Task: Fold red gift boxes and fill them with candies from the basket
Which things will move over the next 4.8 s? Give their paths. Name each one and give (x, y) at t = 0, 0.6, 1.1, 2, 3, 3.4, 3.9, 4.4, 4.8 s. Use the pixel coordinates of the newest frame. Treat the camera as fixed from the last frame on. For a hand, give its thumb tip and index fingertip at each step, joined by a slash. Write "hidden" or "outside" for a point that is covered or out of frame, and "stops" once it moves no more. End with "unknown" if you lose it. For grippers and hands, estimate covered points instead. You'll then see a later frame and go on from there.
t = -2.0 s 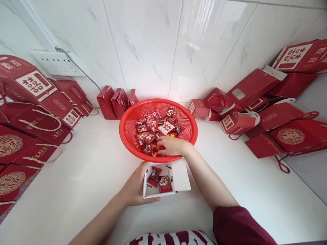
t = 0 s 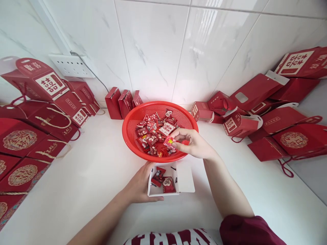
red gift box with cord: (166, 180) (168, 190) (170, 194) (150, 195) outside (7, 100) outside (19, 101) (19, 101)
red candy with yellow lettering: (170, 142) (169, 179) (169, 179) hidden hidden hidden hidden hidden hidden
left hand: (164, 201)/(162, 161) (147, 219)/(157, 165) (150, 196)/(156, 177) (152, 218)/(158, 194) outside (24, 94)/outside (11, 85)/outside (162, 186)/(173, 184) (181, 192)/(191, 176)
right hand: (172, 146)/(170, 142) (185, 155)/(179, 157) (196, 206)/(187, 178) (168, 198)/(162, 184) (175, 203)/(166, 198) (174, 202)/(166, 199) (175, 206)/(167, 203) (211, 173)/(204, 167) (205, 147)/(203, 139)

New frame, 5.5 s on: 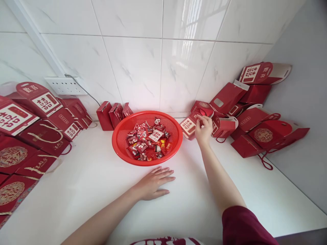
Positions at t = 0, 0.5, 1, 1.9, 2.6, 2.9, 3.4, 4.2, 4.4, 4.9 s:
red gift box with rounded flaps: (191, 127) (192, 174) (164, 203) (153, 197) (158, 191) (159, 194) (160, 195) (159, 198) (158, 203) (158, 202)
left hand: (170, 194)/(177, 179) (165, 186)/(172, 180) (154, 186)/(156, 170) (158, 182)/(159, 176) (152, 174)/(153, 179) (149, 177)/(143, 181) (150, 200)/(156, 198) (146, 192)/(147, 197) (145, 195)/(147, 201) (145, 190)/(148, 196)
right hand: (199, 121)/(197, 116) (206, 167)/(204, 169) (167, 238)/(159, 211) (159, 241)/(153, 208) (179, 188)/(173, 189) (178, 192)/(170, 191) (178, 193)/(170, 192) (180, 192)/(170, 195) (177, 185)/(168, 183) (167, 182)/(166, 192)

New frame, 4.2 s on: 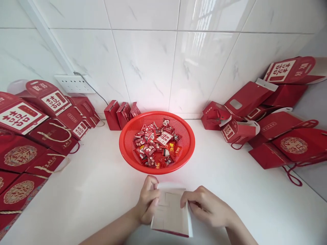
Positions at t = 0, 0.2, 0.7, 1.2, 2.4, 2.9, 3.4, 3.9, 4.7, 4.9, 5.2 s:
red gift box with rounded flaps: (170, 212) (171, 220) (170, 219) (166, 202) (167, 201) (169, 205) (168, 204) stops
red candy with dark centre: hidden hidden hidden hidden (167, 137) (172, 211) stops
orange-red wrapped candy: hidden hidden hidden hidden hidden hidden hidden (165, 158) (167, 153) (161, 211) (161, 211)
left hand: (156, 204)/(157, 209) (155, 208)/(156, 214) (155, 202)/(158, 208) (150, 186)/(153, 191) (151, 187)/(153, 191) (152, 192)/(155, 195) (152, 191)/(156, 194) stops
right hand: (194, 206)/(183, 209) (193, 201)/(181, 198) (179, 194)/(178, 205) (189, 173)/(181, 169) (170, 145)/(167, 139) (175, 162)/(170, 164) (166, 165)/(156, 162) (164, 154)/(165, 154) (166, 151)/(162, 150) (177, 175)/(165, 174) (156, 157)/(147, 161)

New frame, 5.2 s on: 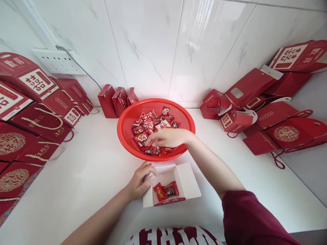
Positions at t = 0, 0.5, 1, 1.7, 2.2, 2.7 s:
red gift box with rounded flaps: (168, 186) (167, 186) (169, 186) (169, 191) stops
dark red candy with white print: hidden hidden (169, 150) (169, 188) stops
right hand: (155, 144)/(146, 148) (151, 139)/(143, 136) (172, 149)/(167, 146) (190, 220)/(189, 178) (175, 226)/(179, 185) (181, 212)/(177, 216)

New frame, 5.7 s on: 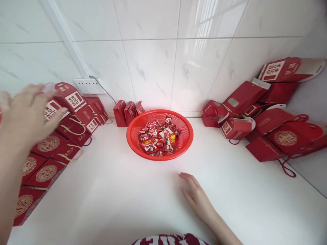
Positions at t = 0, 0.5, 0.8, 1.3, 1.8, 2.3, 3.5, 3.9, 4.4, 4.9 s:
red gift box with cord: (237, 128) (237, 128) (237, 128) (239, 123) (241, 126) (232, 135) (185, 205) (176, 188) (172, 184) (173, 194)
left hand: (57, 109)/(50, 91) (181, 215)/(194, 203) (185, 207)/(197, 191) (185, 207)/(195, 192) (185, 207)/(196, 192) (185, 206)/(195, 192) (177, 187)/(179, 188) (155, 182)/(154, 188) (160, 177)/(157, 189) (159, 184)/(153, 196)
right hand: (184, 188)/(179, 177) (214, 156)/(214, 148) (221, 133)/(224, 124) (227, 134)/(228, 127) (228, 133)/(229, 126) (242, 127)/(244, 120) (184, 181)/(187, 188) (192, 182)/(200, 189) (181, 178)/(190, 195) (180, 220)/(177, 164)

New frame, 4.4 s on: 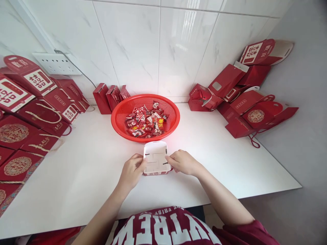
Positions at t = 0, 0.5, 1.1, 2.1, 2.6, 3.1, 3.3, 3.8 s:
red gift box with cord: (156, 160) (156, 166) (160, 176) (155, 155) (158, 151) (155, 144) (154, 140) (156, 140)
red plastic basket of candies: (146, 118) (146, 118) (146, 118) (146, 118) (146, 118) (146, 118) (147, 110) (156, 111)
left hand: (147, 158)/(144, 169) (145, 164)/(140, 175) (155, 191)/(156, 158) (154, 169)/(150, 142) (155, 165)/(152, 137) (157, 159)/(156, 134) (152, 157)/(153, 134) (154, 157)/(151, 135)
right hand: (166, 157)/(175, 170) (165, 190)/(162, 144) (169, 192)/(160, 153) unknown

